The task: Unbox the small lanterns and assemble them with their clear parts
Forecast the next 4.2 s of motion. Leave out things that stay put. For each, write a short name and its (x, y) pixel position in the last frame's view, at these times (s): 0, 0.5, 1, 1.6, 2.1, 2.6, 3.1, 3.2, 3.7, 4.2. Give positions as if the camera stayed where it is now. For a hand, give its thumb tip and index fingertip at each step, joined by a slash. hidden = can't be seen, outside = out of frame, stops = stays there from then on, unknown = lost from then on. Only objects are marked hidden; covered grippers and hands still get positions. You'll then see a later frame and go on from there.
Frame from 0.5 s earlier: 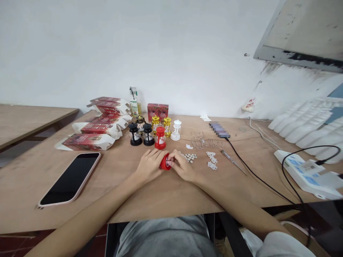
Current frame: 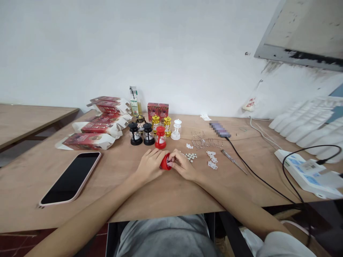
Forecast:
right hand: (168, 163)/(170, 163) (164, 175)/(170, 163) (163, 174)/(170, 161) (164, 174)/(170, 162) (170, 162)/(171, 163) (169, 165)/(170, 163) (165, 172)/(171, 163) (167, 167)/(171, 163) (169, 162)/(172, 164) (168, 162)/(172, 163)

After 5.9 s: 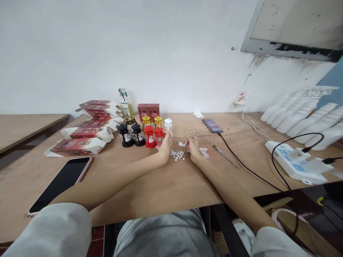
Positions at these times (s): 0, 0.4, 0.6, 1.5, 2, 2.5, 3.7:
red printed lantern box: (154, 111) (154, 111) (154, 111) (154, 111) (154, 111) (188, 86) (142, 145)
left hand: (178, 148)/(182, 137) (174, 149)/(185, 141) (172, 166)/(178, 154) (190, 165)/(188, 149) (193, 165)/(196, 155) (180, 164)/(181, 149) (143, 141)/(146, 140)
right hand: (187, 137)/(188, 143) (187, 136)/(185, 144) (184, 137)/(182, 145) (148, 102)/(154, 97) (147, 107)/(153, 102) (209, 85)/(213, 68) (161, 150)/(162, 155)

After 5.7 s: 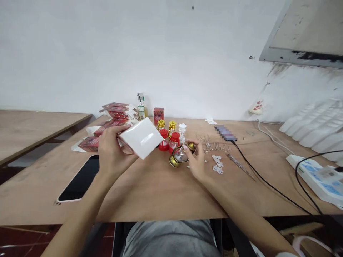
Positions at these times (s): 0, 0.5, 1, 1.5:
red printed lantern box: (138, 139) (156, 146) (163, 151) (163, 151)
small black and bronze lantern: (181, 154) (179, 162) (183, 162) (185, 162)
left hand: (143, 144)/(129, 129) (149, 146)/(150, 138) (155, 150)/(158, 143) (157, 150)/(157, 142)
right hand: (185, 146)/(188, 142) (175, 164)/(180, 150) (168, 169)/(181, 155) (177, 168)/(183, 159)

